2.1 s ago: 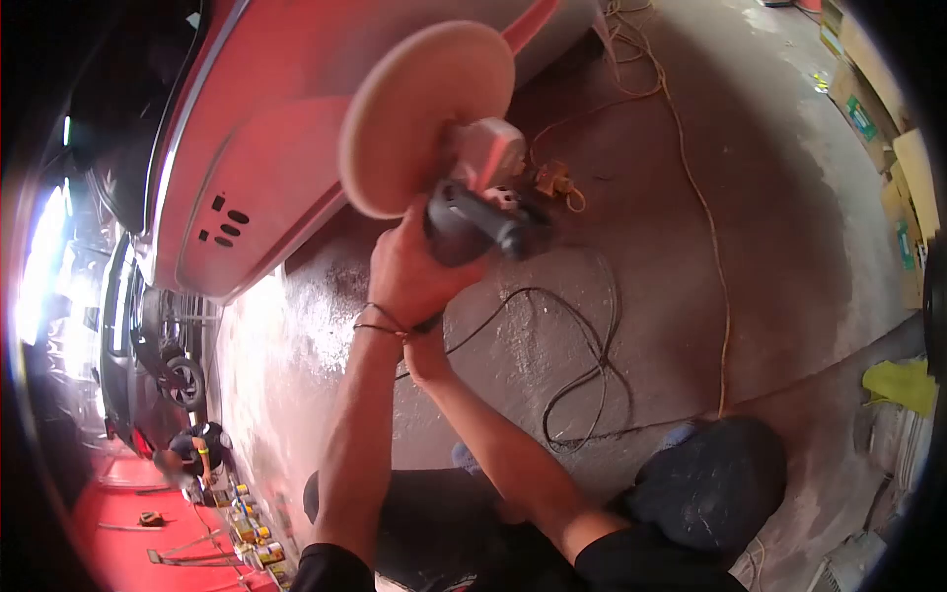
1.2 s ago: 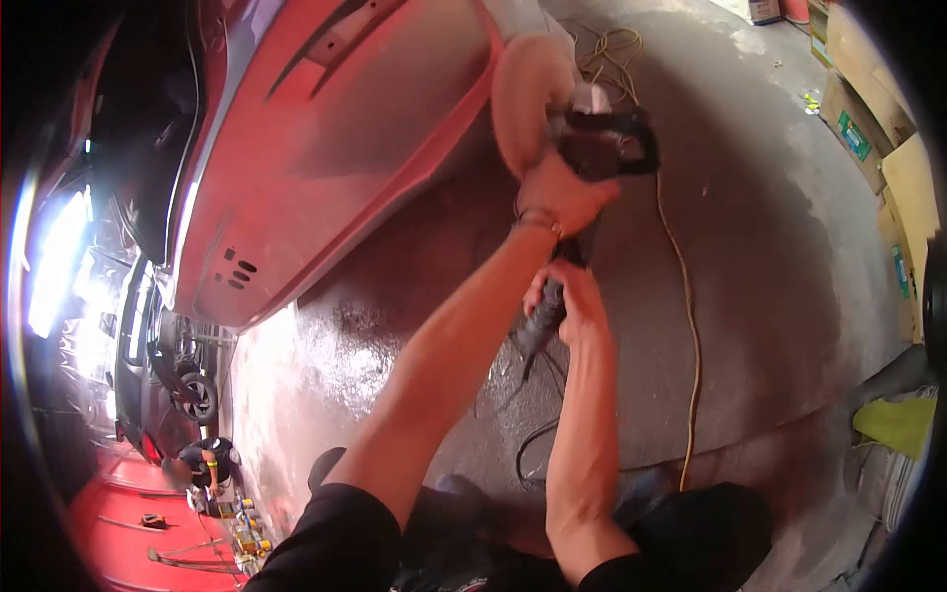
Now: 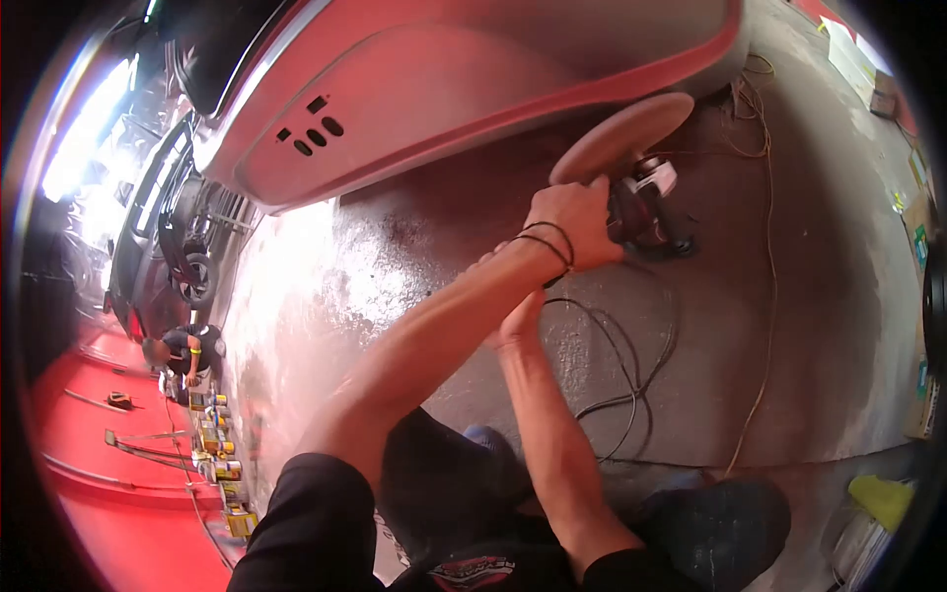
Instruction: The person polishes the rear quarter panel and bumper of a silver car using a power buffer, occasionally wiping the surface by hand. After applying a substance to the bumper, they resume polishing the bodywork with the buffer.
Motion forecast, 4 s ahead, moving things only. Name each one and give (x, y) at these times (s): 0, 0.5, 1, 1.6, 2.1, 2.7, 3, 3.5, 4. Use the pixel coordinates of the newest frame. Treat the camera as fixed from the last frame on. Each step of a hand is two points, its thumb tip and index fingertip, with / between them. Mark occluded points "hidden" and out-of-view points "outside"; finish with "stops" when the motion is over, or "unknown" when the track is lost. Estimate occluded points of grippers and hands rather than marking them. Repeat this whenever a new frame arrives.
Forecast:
power buffer with round pad: (629, 200) (433, 244) (550, 185) (714, 245) hidden (553, 222) (447, 225) (362, 236) (529, 215)
left hand: (612, 250)/(595, 193) (439, 285)/(413, 247) (532, 259)/(511, 198) (684, 316)/(684, 249) unknown
right hand: (531, 258)/(499, 248) (371, 319)/(351, 318) (430, 274)/(425, 264) (568, 295)/(552, 277) (909, 314)/(927, 294) (704, 308)/(706, 264) (547, 243)/(539, 216) (427, 227)/(426, 207) (653, 280)/(652, 243)

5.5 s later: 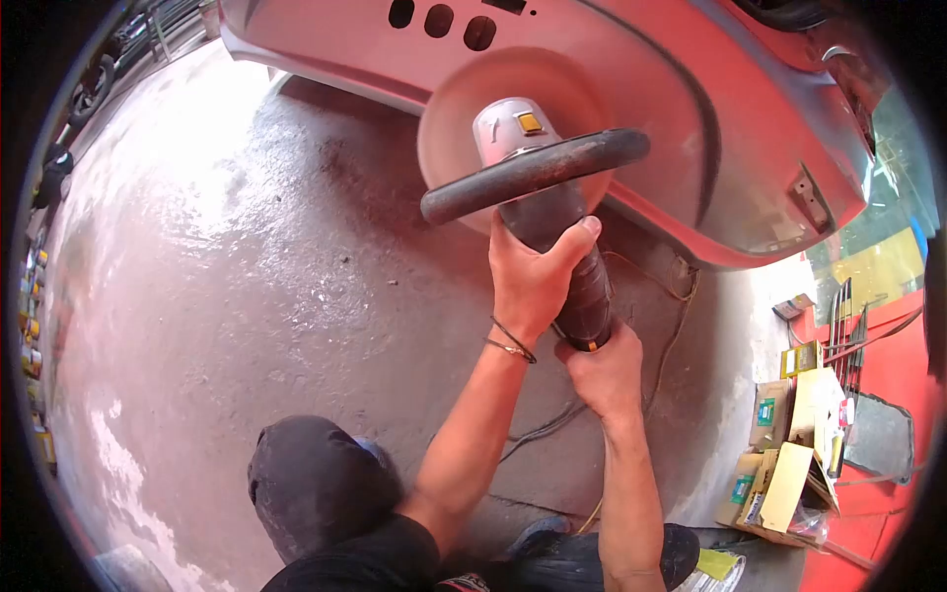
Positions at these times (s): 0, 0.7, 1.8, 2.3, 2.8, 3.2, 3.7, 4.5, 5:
power buffer with round pad: (533, 178) (629, 219) (646, 262) (693, 285) (752, 318) (732, 249) (651, 125) (635, 274) (564, 213)
left hand: (593, 220)/(552, 190) (646, 287)/(638, 230) (687, 326)/(657, 282) (738, 347)/(723, 313) (747, 393)/(734, 327) (720, 319)/(706, 248) (710, 205)/(691, 141) (656, 349)/(649, 304) (613, 275)/(584, 236)
right hand: (563, 342)/(581, 314) (540, 335)/(551, 324) (629, 404)/(652, 380) (693, 430)/(717, 409) (643, 411)/(668, 383) (620, 339)/(619, 305) (575, 270)/(590, 241) (565, 369)/(575, 364) (562, 364)/(568, 343)

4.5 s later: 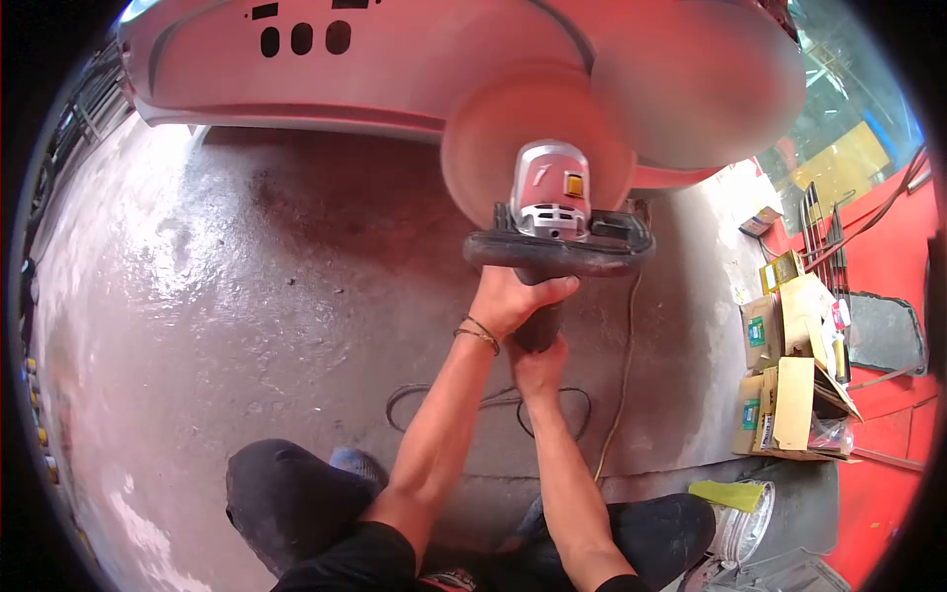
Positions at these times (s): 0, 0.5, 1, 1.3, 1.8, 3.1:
power buffer with round pad: (547, 215) (446, 173) (550, 189) (551, 184) (551, 203) (426, 108)
left hand: (578, 283)/(563, 239) (502, 217)/(468, 188) (582, 256)/(527, 204) (589, 251)/(544, 192) (619, 245)/(557, 212) (450, 147)/(430, 128)
right hand: (508, 330)/(518, 323) (491, 323)/(494, 301) (491, 333)/(497, 319) (500, 342)/(503, 334) (590, 366)/(593, 353) (470, 289)/(485, 278)

